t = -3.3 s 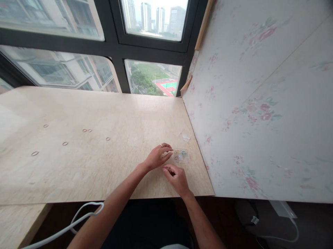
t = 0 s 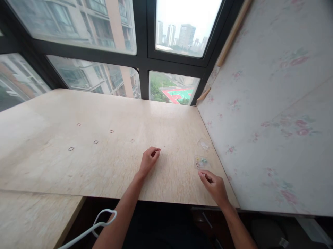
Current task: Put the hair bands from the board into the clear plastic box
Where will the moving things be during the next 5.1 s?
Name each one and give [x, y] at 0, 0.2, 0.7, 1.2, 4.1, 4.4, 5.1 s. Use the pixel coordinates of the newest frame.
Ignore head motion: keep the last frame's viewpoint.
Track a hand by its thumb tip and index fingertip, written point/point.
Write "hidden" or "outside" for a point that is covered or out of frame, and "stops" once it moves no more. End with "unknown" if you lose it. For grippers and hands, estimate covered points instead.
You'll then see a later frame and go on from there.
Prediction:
small gray-green hair band: [132, 140] [132, 140] [132, 140] [133, 142] hidden [169, 150] [213, 164]
left hand: [159, 151]/[161, 152] [158, 152]/[160, 153] [131, 144]/[130, 140] [132, 142]/[133, 144] [149, 151]/[149, 153] [167, 149]/[166, 151] [211, 163]/[211, 164]
right hand: [200, 174]/[198, 174] [192, 178]/[190, 178] stops

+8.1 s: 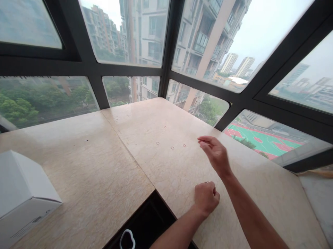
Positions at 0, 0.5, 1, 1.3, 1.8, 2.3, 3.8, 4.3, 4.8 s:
small red hair band: [185, 146] [183, 144] [193, 155] hidden hidden hidden hidden hidden hidden
small black hair band: [158, 143] [158, 143] [158, 143] [158, 143] [158, 143] [158, 143] [157, 143] [166, 150] [177, 157]
left hand: [214, 192]/[214, 193] [213, 191]/[213, 194] [212, 189]/[212, 191] [213, 188]/[212, 191] [219, 197]/[216, 201] [221, 200]/[216, 204] [158, 142]/[157, 143] [160, 148]/[157, 147] [179, 157]/[178, 158]
right hand: [199, 143]/[198, 137] [182, 146]/[183, 146] [191, 158]/[192, 156] [215, 173]/[211, 169] outside outside unknown

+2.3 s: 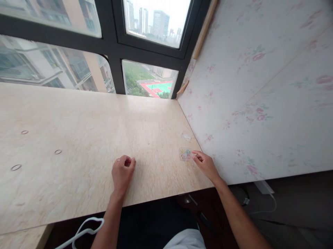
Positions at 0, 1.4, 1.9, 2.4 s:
small black hair band: [16, 167] [14, 172] [44, 167] [69, 162]
left hand: [133, 159]/[131, 165] [8, 172]/[13, 173] [22, 176]/[19, 177] [69, 160]/[71, 162]

